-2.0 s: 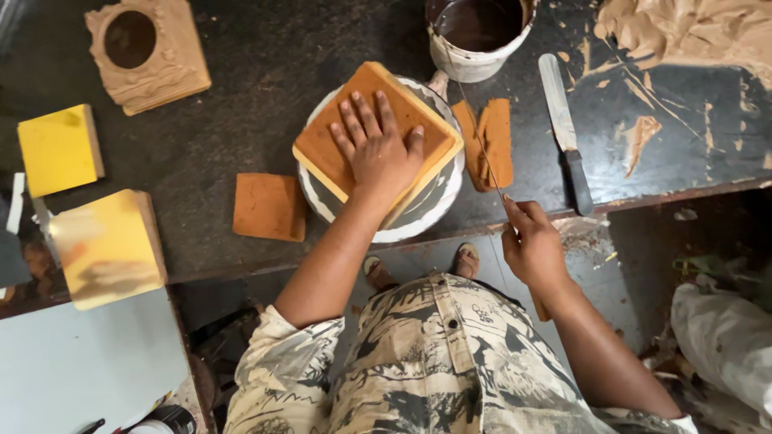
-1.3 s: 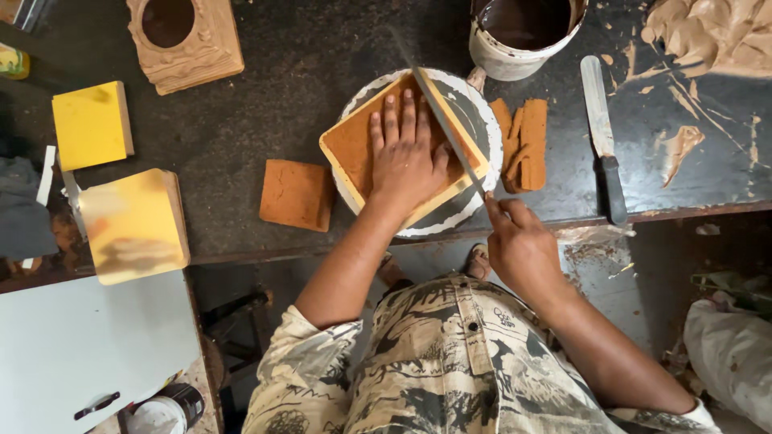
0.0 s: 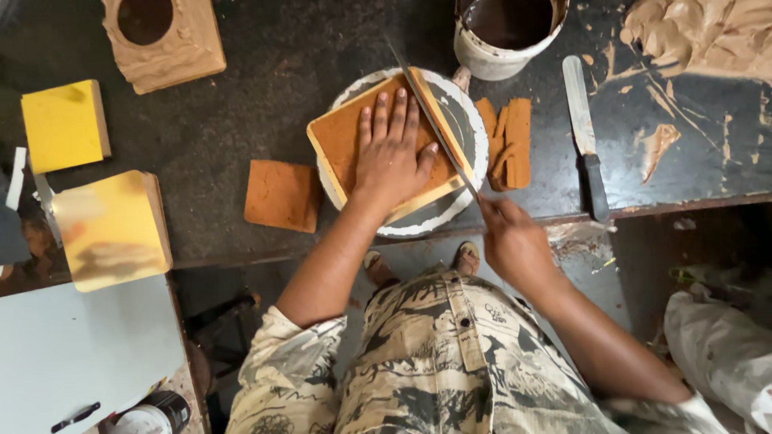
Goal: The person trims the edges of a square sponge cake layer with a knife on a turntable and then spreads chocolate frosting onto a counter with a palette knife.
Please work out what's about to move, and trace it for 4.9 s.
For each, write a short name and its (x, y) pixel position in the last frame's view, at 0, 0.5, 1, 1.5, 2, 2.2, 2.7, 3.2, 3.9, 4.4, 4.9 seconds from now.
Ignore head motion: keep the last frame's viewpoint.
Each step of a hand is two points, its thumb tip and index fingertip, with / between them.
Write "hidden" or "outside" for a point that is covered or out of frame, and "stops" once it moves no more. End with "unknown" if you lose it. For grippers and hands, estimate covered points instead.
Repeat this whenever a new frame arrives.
large square sponge cake on gold board: (388, 145) (390, 145) (386, 146) (400, 132) (412, 139) (417, 141) (421, 138) (426, 148) (427, 158) (417, 159) (417, 163)
long knife with wooden handle: (456, 162) (458, 162) (526, 178) (502, 131) (508, 136) stops
round white-rimmed cake turntable: (403, 152) (403, 152) (398, 155) (404, 155) (406, 157) (406, 157) (409, 149) (415, 149) (420, 150) stops
left hand: (431, 147)/(408, 99) (430, 145)/(408, 96) (424, 168)/(424, 114) (419, 192)/(424, 141) (384, 162)/(346, 120) (391, 159)/(352, 115) (439, 163)/(413, 110) (460, 212)/(466, 136) (468, 242)/(461, 167) (434, 204)/(449, 155) (417, 208)/(447, 165)
right hand: (495, 229)/(480, 199) (482, 215)/(474, 189) (542, 229)/(536, 202) (527, 174)/(519, 151) (480, 84)/(495, 50) (477, 174)/(491, 132) (521, 96)/(529, 95) (479, 100)/(492, 98) (546, 222)/(538, 187) (479, 103)/(495, 101) (507, 242)/(515, 225)

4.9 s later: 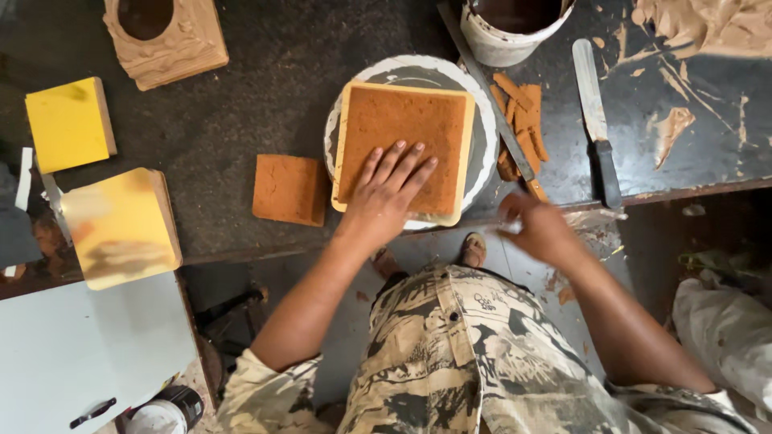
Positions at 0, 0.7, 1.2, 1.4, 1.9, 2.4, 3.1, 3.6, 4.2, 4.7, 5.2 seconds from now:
large square sponge cake on gold board: (403, 152) (397, 131) (395, 136) (386, 137) (400, 153) (410, 151) (408, 139) stops
long knife with wooden handle: (502, 125) (502, 125) (502, 125) (489, 121) (520, 151) (546, 149) (513, 147) (503, 157) (459, 134) (457, 129) (475, 153)
round white-rimmed cake turntable: (410, 141) (412, 137) (411, 143) (404, 143) (404, 143) (400, 143) (396, 144) stops
left hand: (404, 198)/(432, 153) (426, 194)/(425, 131) (422, 199)/(429, 139) (435, 193)/(420, 127) (430, 156)/(417, 106) (443, 167)/(441, 114) (439, 155)/(422, 108) (432, 164)/(414, 119) (452, 145)/(432, 100) stops
right hand: (497, 231)/(506, 215) (461, 78)/(478, 75) (494, 241)/(508, 222) (531, 200)/(541, 175) (554, 205)/(562, 190) (564, 239)/(566, 220) (537, 210)/(544, 194) (520, 211)/(521, 181) (497, 219)/(489, 189) (498, 213)/(488, 181) (510, 228)/(499, 195)

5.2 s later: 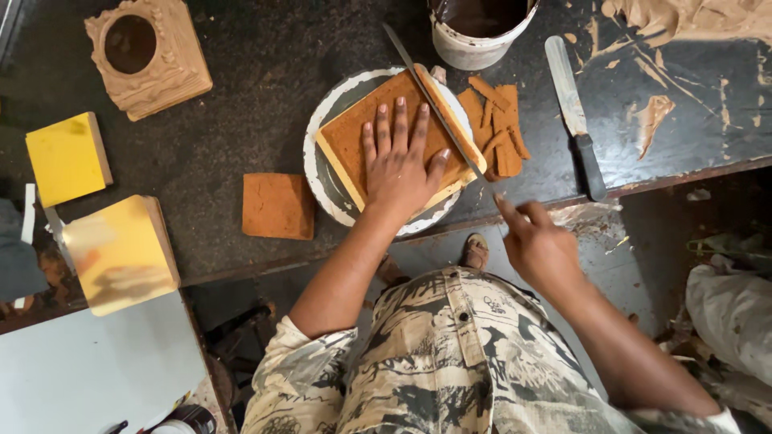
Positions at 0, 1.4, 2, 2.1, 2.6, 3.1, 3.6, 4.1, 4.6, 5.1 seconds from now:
large square sponge cake on gold board: (402, 145) (393, 139) (389, 133) (390, 133) (389, 135) (388, 133) (387, 135) (386, 132) (381, 134) (395, 141)
long knife with wooden handle: (468, 157) (506, 159) (469, 155) (467, 154) (464, 151) (463, 151) (451, 137) (456, 141) (484, 171) (505, 155)
left hand: (444, 151)/(421, 103) (433, 125)/(397, 85) (426, 98)/(398, 55) (424, 97)/(394, 54) (418, 100)/(393, 57) (416, 99)/(391, 58) (417, 100)/(394, 59) (415, 97)/(390, 55) (414, 98)/(393, 54) (444, 144)/(429, 89)
right hand: (511, 227)/(498, 195) (529, 221)/(523, 191) (492, 219)/(487, 186) (492, 221)/(485, 189) (496, 230)/(490, 197) (502, 224)/(489, 191) (486, 203)/(476, 173) (491, 212)/(481, 184) (509, 233)/(502, 206) (523, 221)/(520, 191)

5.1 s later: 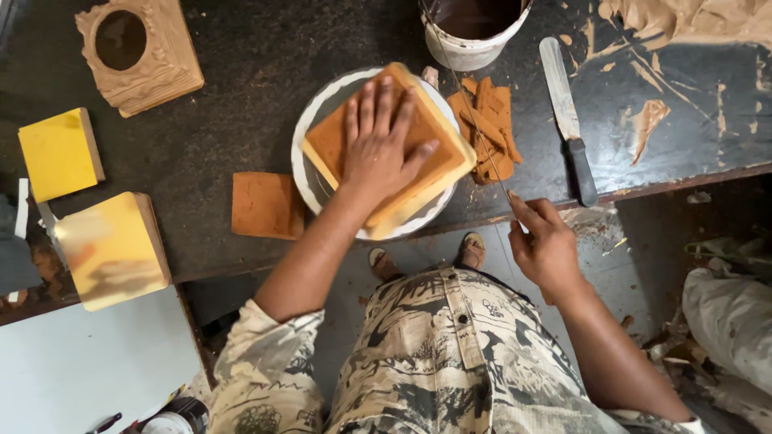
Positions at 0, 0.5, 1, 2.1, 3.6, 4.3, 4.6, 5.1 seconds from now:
long knife with wooden handle: (492, 164) (459, 154) (450, 155) (451, 149) (496, 140) (439, 131) stops
left hand: (436, 151)/(422, 96) (435, 142)/(415, 93) (437, 145)/(412, 94) (435, 145)/(415, 94) (317, 177)/(307, 146) (311, 175)/(310, 141) (314, 177)/(312, 142) (320, 176)/(313, 141)
right hand: (514, 228)/(511, 198) (480, 223)/(475, 191) (478, 227)/(471, 194) (483, 214)/(475, 188) (515, 178)/(511, 154) (404, 136)/(429, 69) (411, 147)/(426, 76) (509, 136)/(521, 102)

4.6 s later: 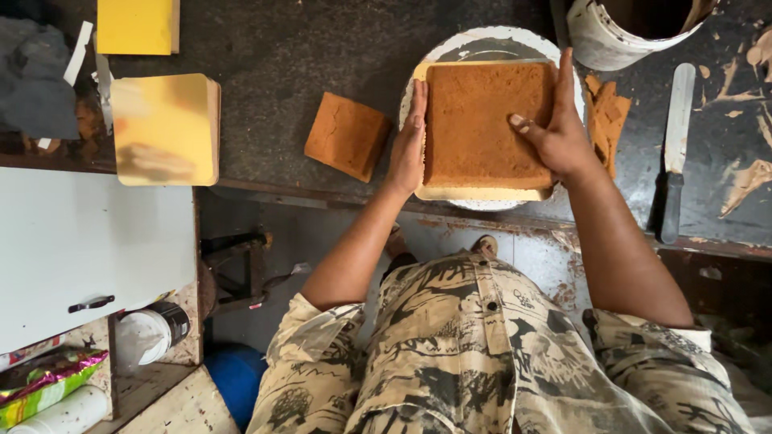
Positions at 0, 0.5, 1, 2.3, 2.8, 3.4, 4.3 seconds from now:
large square sponge cake on gold board: (489, 128) (492, 124) (487, 125) (494, 118) (497, 119) (483, 117) (481, 104)
long knife with wooden handle: (572, 108) (572, 108) (614, 139) (569, 155) (560, 142) (551, 174) (589, 149)
left hand: (416, 118)/(418, 81) (425, 118)/(421, 80) (541, 148)/(535, 88) (543, 139)/(536, 81) (542, 140)/(538, 82) (534, 136)/(528, 76) (479, 168)/(511, 106)
right hand: (517, 121)/(569, 51) (606, 145)/(633, 115) (584, 211)/(604, 174) (551, 228)/(564, 198) (547, 218)/(557, 190) (545, 231)/(555, 206) (576, 216)/(595, 186)

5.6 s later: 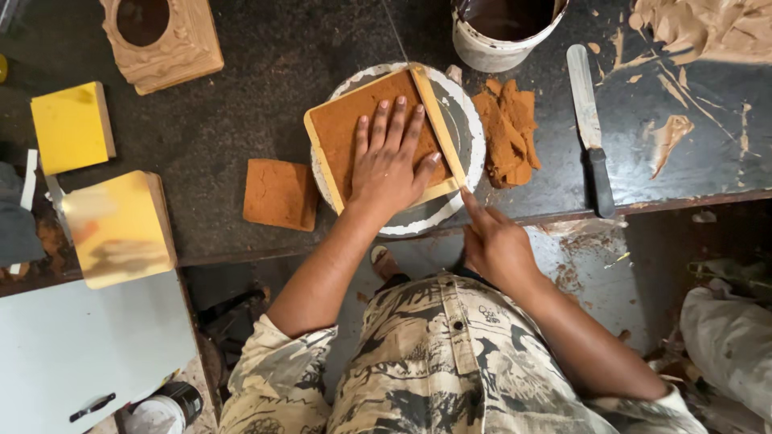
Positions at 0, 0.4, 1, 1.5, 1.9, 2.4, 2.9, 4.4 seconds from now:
large square sponge cake on gold board: (382, 140) (380, 135) (380, 138) (376, 139) (381, 143) (393, 150) (412, 151) (431, 131)
long knife with wooden handle: (449, 157) (456, 164) (465, 186) (513, 159) (497, 132) stops
round white-rimmed cake turntable: (398, 148) (398, 148) (398, 148) (398, 148) (398, 148) (402, 155) (417, 145) (415, 144)
left hand: (434, 154)/(417, 104) (432, 151)/(415, 100) (432, 152)/(418, 104) (427, 153)/(412, 102) (324, 140)/(301, 110) (368, 167)/(317, 148) (350, 159)/(343, 134) (371, 191)/(332, 157)
right hand: (470, 234)/(468, 192) (475, 242)/(473, 200) (481, 246)/(482, 209) (525, 218)/(528, 184) (504, 151)/(522, 110) (485, 59)/(502, 28) (480, 165)/(520, 102) (498, 139)/(557, 96)

